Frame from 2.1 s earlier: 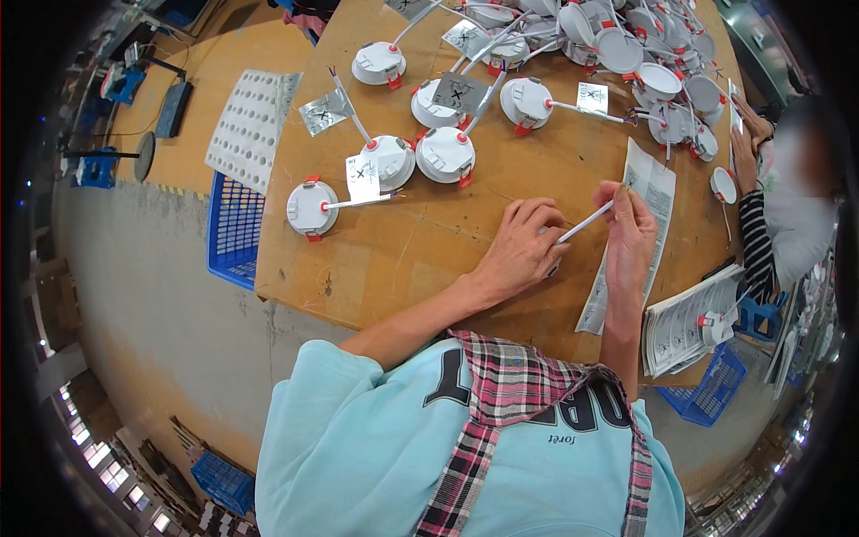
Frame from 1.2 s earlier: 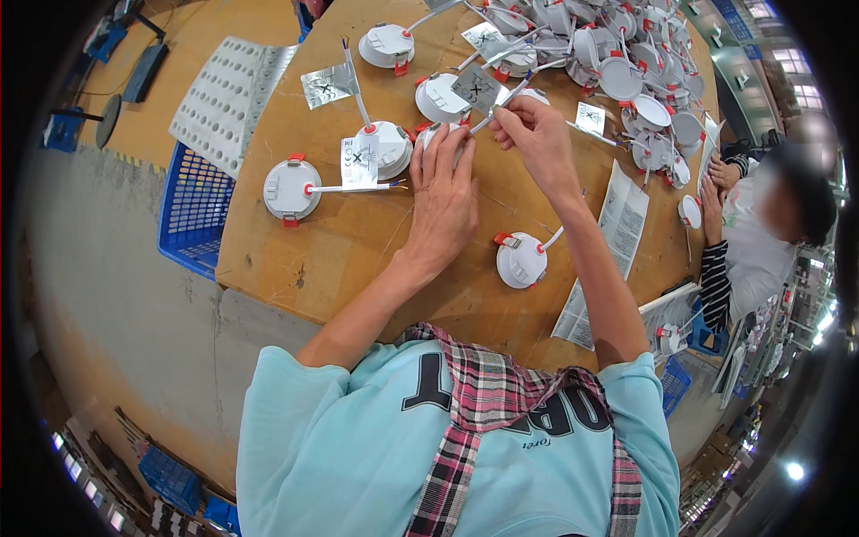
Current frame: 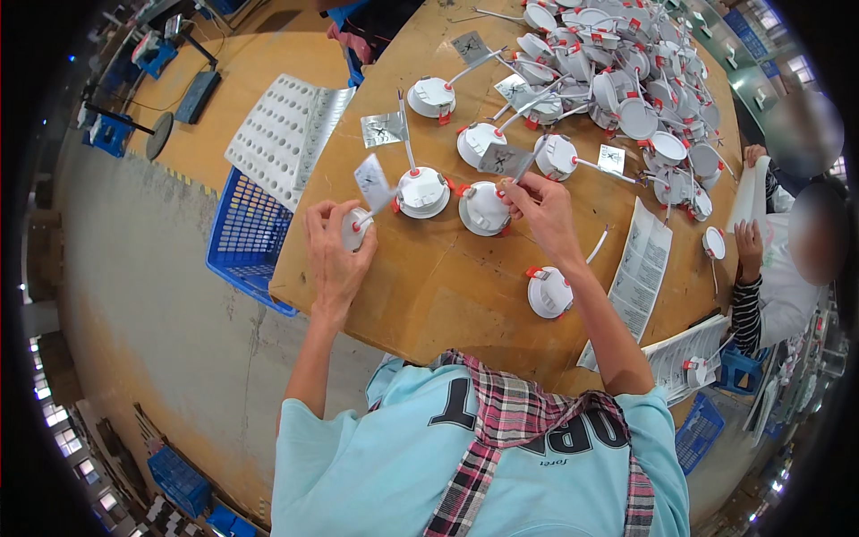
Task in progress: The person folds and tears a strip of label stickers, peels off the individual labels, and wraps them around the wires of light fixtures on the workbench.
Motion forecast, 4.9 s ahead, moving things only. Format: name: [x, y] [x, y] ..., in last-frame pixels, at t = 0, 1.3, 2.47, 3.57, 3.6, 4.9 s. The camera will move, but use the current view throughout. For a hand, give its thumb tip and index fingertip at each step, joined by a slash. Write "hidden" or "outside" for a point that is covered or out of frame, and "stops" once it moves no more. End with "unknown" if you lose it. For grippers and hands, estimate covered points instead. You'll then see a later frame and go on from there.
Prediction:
white downlight with silver tag: [352, 228] [436, 84] [442, 140] outside outside [478, 12]
white downlight with silver tag: [485, 208] [483, 145] [487, 151] [571, 195] [571, 197] [496, 42]
white downlight with silver tag: [421, 192] [426, 107] [438, 156] outside outside hidden
white downlight with silver tag: [481, 145] hidden [490, 168] [551, 197] [552, 197] hidden
left hand: [366, 228]/[354, 203] [465, 58]/[455, 81] [470, 110]/[475, 129] outside outside [442, 3]/[444, 2]
right hand: [506, 184]/[502, 194] [499, 108]/[488, 120] [490, 117]/[482, 113] [593, 167]/[584, 163] [593, 168]/[584, 164] [529, 41]/[534, 30]

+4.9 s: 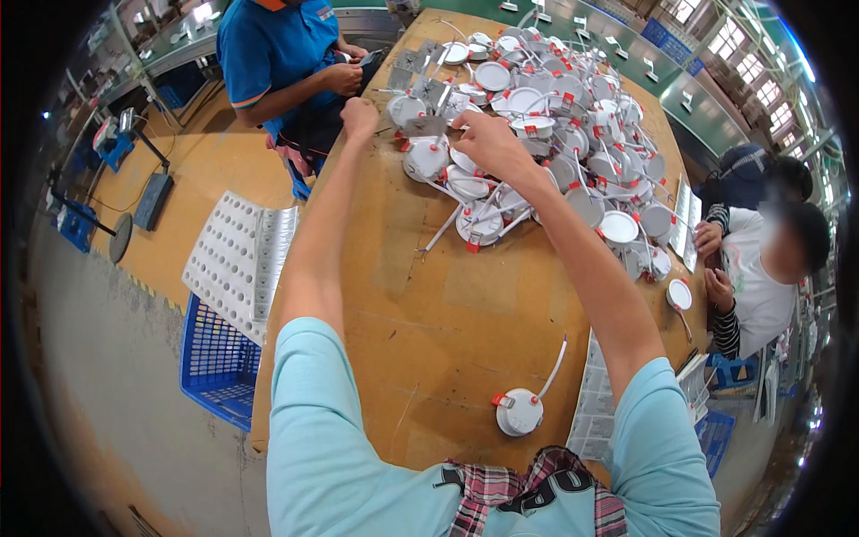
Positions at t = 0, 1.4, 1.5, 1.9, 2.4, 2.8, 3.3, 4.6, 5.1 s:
white round downlight with wire: [518, 412] [483, 357] [476, 356] stops
strip of label stickers: [595, 403] [595, 403] [595, 403] [568, 415] [585, 410] [582, 406] [580, 405] [567, 402] [584, 412]
silver printed label: hidden [591, 356] [591, 356] [575, 360] [585, 366] [584, 367] [588, 367] [708, 375] [610, 398]
left hand: [370, 107]/[372, 105] [500, 369]/[503, 331] [527, 382]/[528, 338] [555, 351]/[545, 323] [560, 331]/[558, 346] [564, 336]/[559, 352] [568, 339]/[561, 355] [556, 336]/[535, 343] [610, 396]/[601, 377]
right hand: [460, 149]/[465, 132] [543, 425]/[563, 402] [540, 429]/[561, 406] [569, 415]/[573, 405] [577, 360]/[582, 353] [572, 361]/[582, 356] [576, 362]/[587, 360] [725, 373]/[723, 361] [618, 385]/[628, 359]

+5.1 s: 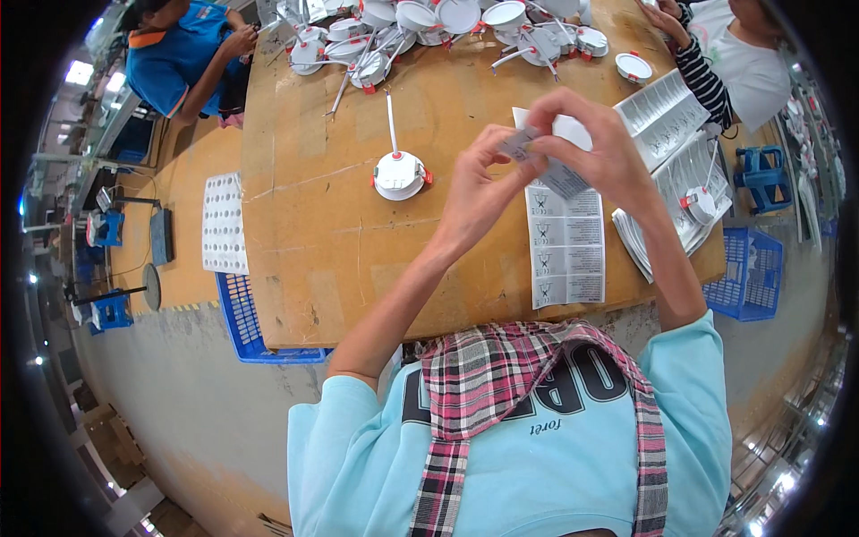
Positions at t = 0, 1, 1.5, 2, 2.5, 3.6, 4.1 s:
white round downlight with wire: [399, 176] [399, 176] [399, 176] [399, 176] [399, 176] [399, 176] [443, 214]
silver printed label: [544, 161] [510, 169] [448, 168] [434, 151] [433, 153] [434, 152] [441, 154]
left hand: [542, 159]/[535, 148] [429, 192]/[400, 157] [430, 157]/[433, 157] [418, 149]/[418, 159] [415, 149]/[417, 159] [417, 149]/[421, 156] [425, 148]/[430, 154]
right hand: [540, 140]/[541, 109] [512, 158]/[514, 163] [469, 155]/[469, 155] [453, 143]/[452, 142] [451, 145]/[449, 141] [454, 140]/[459, 134] [437, 140]/[451, 148]

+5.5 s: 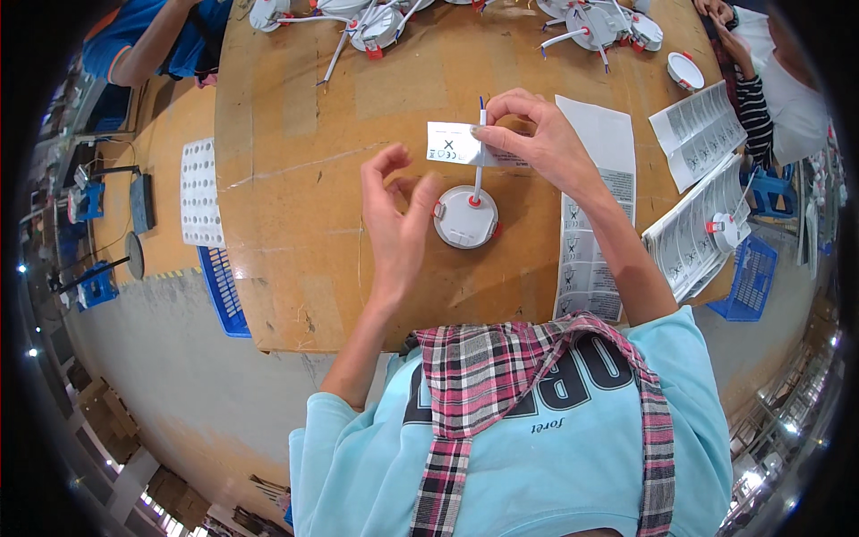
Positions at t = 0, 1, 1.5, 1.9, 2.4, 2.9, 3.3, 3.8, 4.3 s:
white round downlight with wire: [466, 216] [486, 230] [477, 234] [476, 236] [473, 234] [481, 223] [483, 219] stops
silver printed label: [476, 145] [485, 155] [485, 175] [482, 185] [467, 181] [482, 160] [491, 149] [493, 146] [497, 145]
left hand: [444, 178]/[411, 151] [504, 234]/[476, 205] [427, 161]/[434, 135] [503, 169]/[528, 147] [500, 160]/[512, 152] [476, 144]/[487, 145] [470, 145]/[482, 142] stops
right hand: [483, 132]/[491, 131] [486, 158]/[502, 151] [496, 183]/[510, 169] [493, 194]/[504, 176] [491, 191]/[497, 165] [504, 162]/[511, 149] [514, 145]/[516, 138] [517, 141]/[517, 132] [520, 139]/[520, 131]

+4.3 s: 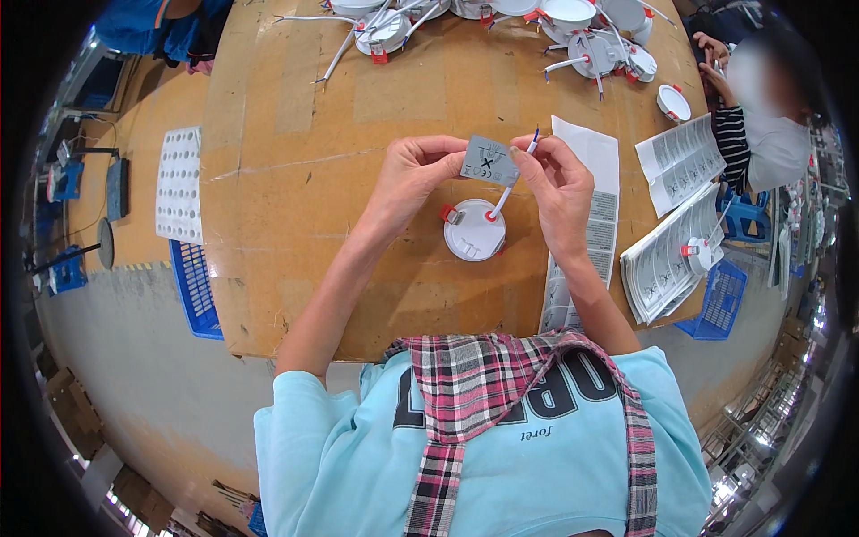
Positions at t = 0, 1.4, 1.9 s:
left hand: [468, 157]/[479, 151] [433, 128]/[450, 130] [468, 153]/[470, 157]

